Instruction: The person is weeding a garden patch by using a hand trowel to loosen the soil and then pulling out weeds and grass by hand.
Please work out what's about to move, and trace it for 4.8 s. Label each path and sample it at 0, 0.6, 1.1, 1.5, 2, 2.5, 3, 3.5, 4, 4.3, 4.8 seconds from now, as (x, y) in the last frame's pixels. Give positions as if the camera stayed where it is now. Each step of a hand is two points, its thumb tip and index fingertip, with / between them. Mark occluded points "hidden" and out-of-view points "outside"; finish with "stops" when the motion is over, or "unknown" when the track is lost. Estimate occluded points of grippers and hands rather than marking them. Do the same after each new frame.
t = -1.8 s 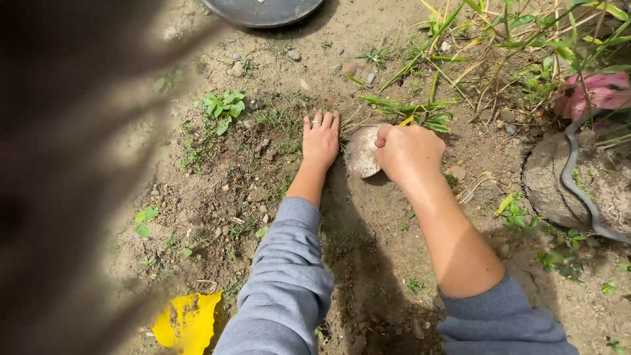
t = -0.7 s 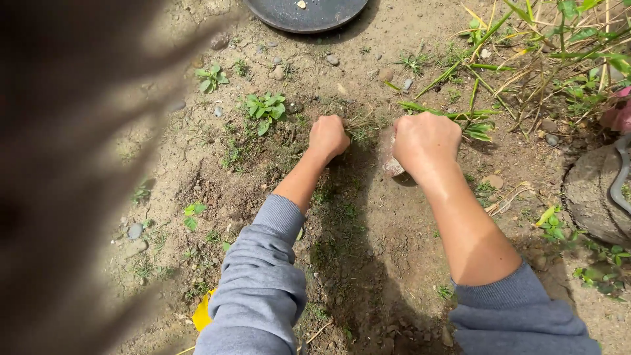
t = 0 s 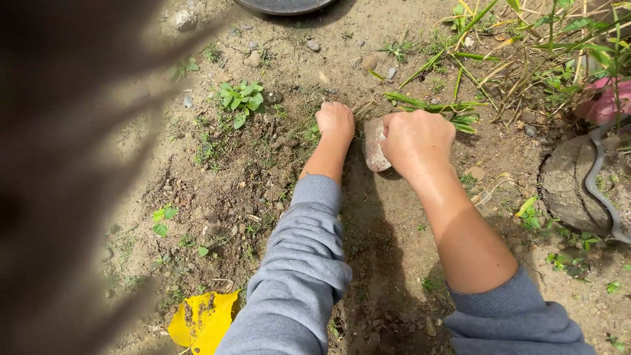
metal hand trowel with white handle: (378, 144) (372, 149) (372, 144) (380, 146) (389, 130) (393, 166) (379, 307) (350, 271) (355, 255) (357, 281) (307, 244)
bunch of weeds and dry grass stalks: (357, 113) (275, 144) (333, 111) (335, 106) (342, 153) (346, 233) (284, 209) (280, 220) (325, 205) (336, 224) (299, 175)
left hand: (347, 110)/(342, 119) (255, 153)/(256, 151) (325, 118)/(317, 117) (323, 111)/(316, 119) (333, 144)/(327, 152) (329, 227)/(335, 220) (270, 231)/(275, 223) (271, 251)/(271, 230) (308, 222)/(314, 197) (320, 223)/(321, 220) (278, 194)/(291, 164)
right hand: (392, 133)/(394, 148) (384, 141)/(386, 148) (377, 138)/(381, 138) (393, 151)/(390, 150) (378, 146)/(380, 153) (371, 193)/(374, 184) (400, 340)/(387, 315) (360, 302)/(353, 276) (362, 292)/(355, 264) (387, 317)/(374, 288) (326, 280)/(315, 253)

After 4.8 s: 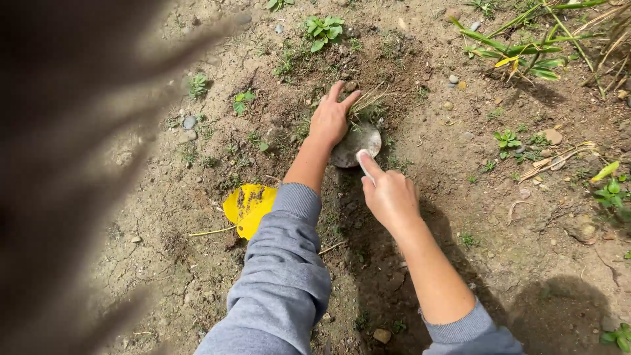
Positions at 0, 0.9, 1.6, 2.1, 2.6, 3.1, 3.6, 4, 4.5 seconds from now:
metal hand trowel with white handle: (357, 146) (337, 212) (329, 202) (310, 204) (258, 210) (271, 177) (216, 188) (206, 182) (215, 145)
bunch of weeds and dry grass stalks: (362, 106) (319, 182) (290, 157) (288, 151) (253, 184) (260, 151) (169, 164) (205, 141) (206, 129)
large yellow leaf with long stem: (248, 208) (252, 204) (203, 234) stops
left hand: (339, 121)/(357, 94) (300, 181)/(307, 175) (272, 170)/(281, 141) (286, 174)/(281, 161) (242, 194)/(249, 182) (246, 162)/(251, 145) (176, 178)/(167, 169) (197, 158)/(206, 151) (209, 147)/(203, 133)
right hand: (365, 181)/(362, 159) (361, 254)/(350, 227) (358, 226)/(353, 212) (344, 230)/(338, 220) (285, 230)/(282, 221) (285, 202)/(284, 190) (241, 187)/(245, 180) (233, 202)/(233, 193) (235, 144)/(235, 138)

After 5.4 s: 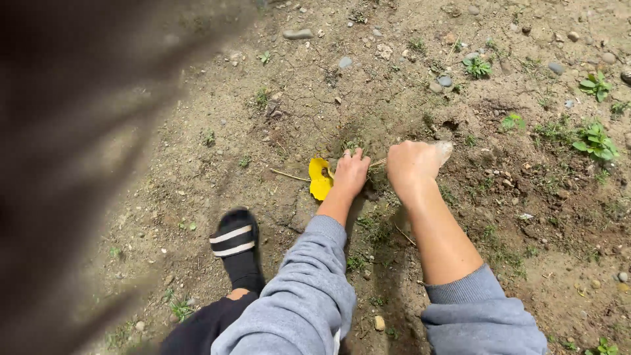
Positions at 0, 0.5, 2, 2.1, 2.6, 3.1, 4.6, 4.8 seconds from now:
metal hand trowel with white handle: (438, 153) (433, 161) outside outside outside outside outside outside
bunch of weeds and dry grass stalks: (373, 166) (353, 178) (75, 153) (65, 152) outside outside outside outside
large yellow leaf with long stem: (320, 177) (305, 199) hidden hidden hidden hidden hidden hidden
left hand: (364, 164)/(365, 166) (342, 178)/(346, 181) (77, 151)/(90, 154) (64, 145)/(83, 156) outside outside outside outside
right hand: (402, 161)/(400, 167) (401, 173)/(400, 177) outside outside outside outside outside outside

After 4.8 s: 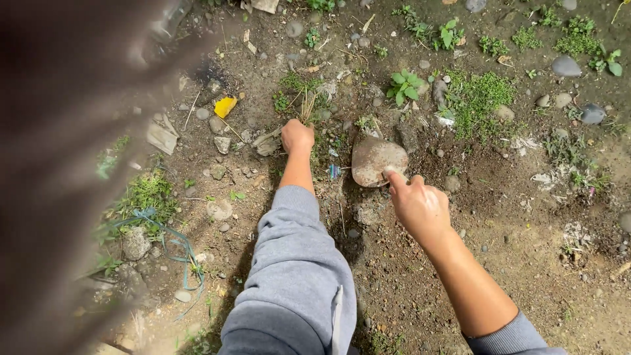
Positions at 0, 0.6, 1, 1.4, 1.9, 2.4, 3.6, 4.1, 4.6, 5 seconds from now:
metal hand trowel with white handle: (379, 163) (343, 134) (333, 116) (331, 105) (338, 117) (362, 123) (321, 112) (339, 113) (333, 125) (285, 114)
bunch of weeds and dry grass stalks: (307, 116) (287, 119) (282, 112) (281, 111) (282, 108) (255, 107) (250, 110) (319, 95) (226, 130) (239, 110)
left hand: (309, 126)/(303, 130) (294, 128)/(282, 128) (293, 112)/(283, 123) (288, 114)/(278, 118) (292, 116)/(280, 120) (269, 114)/(250, 114) (263, 123)/(249, 121) (315, 105)/(308, 105) (232, 135)/(221, 138) (247, 120)/(235, 120)
right hand: (394, 190)/(391, 179) (353, 148)/(354, 147) (352, 108)/(353, 106) (347, 91)/(346, 89) (358, 117)/(359, 111) (386, 118)/(384, 111) (333, 103)/(328, 101) (346, 141)/(343, 128) (364, 143)/(359, 136) (304, 138)/(301, 128)

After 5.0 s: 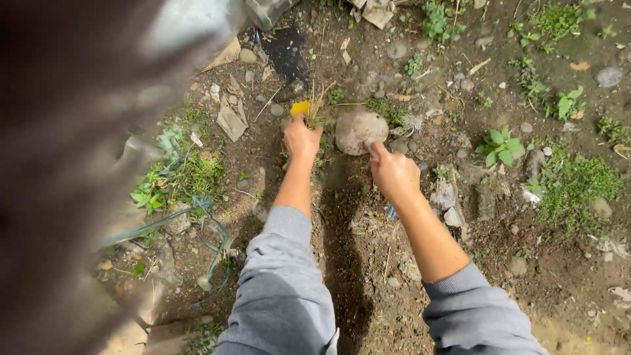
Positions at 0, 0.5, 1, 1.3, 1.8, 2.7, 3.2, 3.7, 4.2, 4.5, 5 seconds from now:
metal hand trowel with white handle: (362, 133) (442, 129) (425, 141) (425, 127) (425, 125) (412, 114) (418, 150) (398, 177) (457, 192) (500, 171) (488, 170)
bunch of weeds and dry grass stalks: (315, 113) (356, 109) (361, 108) (338, 102) (393, 106) (351, 102) (363, 147) (359, 150) (367, 184) (374, 178) (420, 173)
left hand: (321, 127)/(307, 122) (358, 124)/(347, 107) (364, 123)/(351, 111) (343, 115)/(328, 106) (380, 120)/(382, 106) (334, 116)/(344, 90) (348, 159)/(352, 147) (354, 170)/(351, 155) (365, 200)/(358, 176) (359, 180)/(358, 183) (414, 180)/(407, 162)
right hand: (374, 163)/(373, 152) (464, 133)/(474, 125) (457, 159)/(453, 151) (447, 142)/(447, 132) (461, 148)/(462, 139) (425, 131)/(418, 122) (421, 181)/(424, 175) (406, 203)/(403, 193) (493, 213)/(488, 199) (507, 204)/(510, 193) (494, 193)/(492, 183)

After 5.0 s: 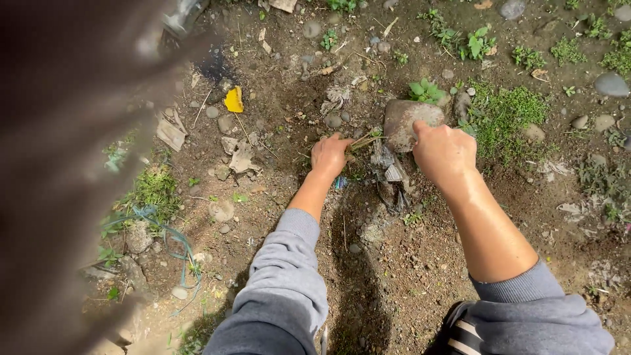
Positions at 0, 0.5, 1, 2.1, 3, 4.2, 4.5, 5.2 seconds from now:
metal hand trowel with white handle: (411, 124) (411, 123) (415, 122) (409, 114) (420, 102) (414, 96) (412, 95) (393, 74)
bunch of weeds and dry grass stalks: (359, 144) (359, 128) (376, 130) (410, 155) (395, 144) (366, 61) (311, 10) (248, 22)
broad-leaved green weed: outside outside outside outside outside outside outside (218, 77)
left hand: (353, 151)/(345, 137) (368, 134)/(348, 122) (369, 147)/(367, 134) (391, 165)/(397, 158) (434, 138)/(428, 148) (353, 70)/(352, 80) (296, 23)/(294, 28) (248, 37)/(236, 40)
right hand: (420, 145)/(419, 136) (425, 142)/(419, 136) (425, 142)/(417, 137) (427, 107)/(426, 96) (430, 85)/(430, 75) (400, 90)/(392, 92) (420, 52)/(422, 62) (394, 43)/(400, 35)

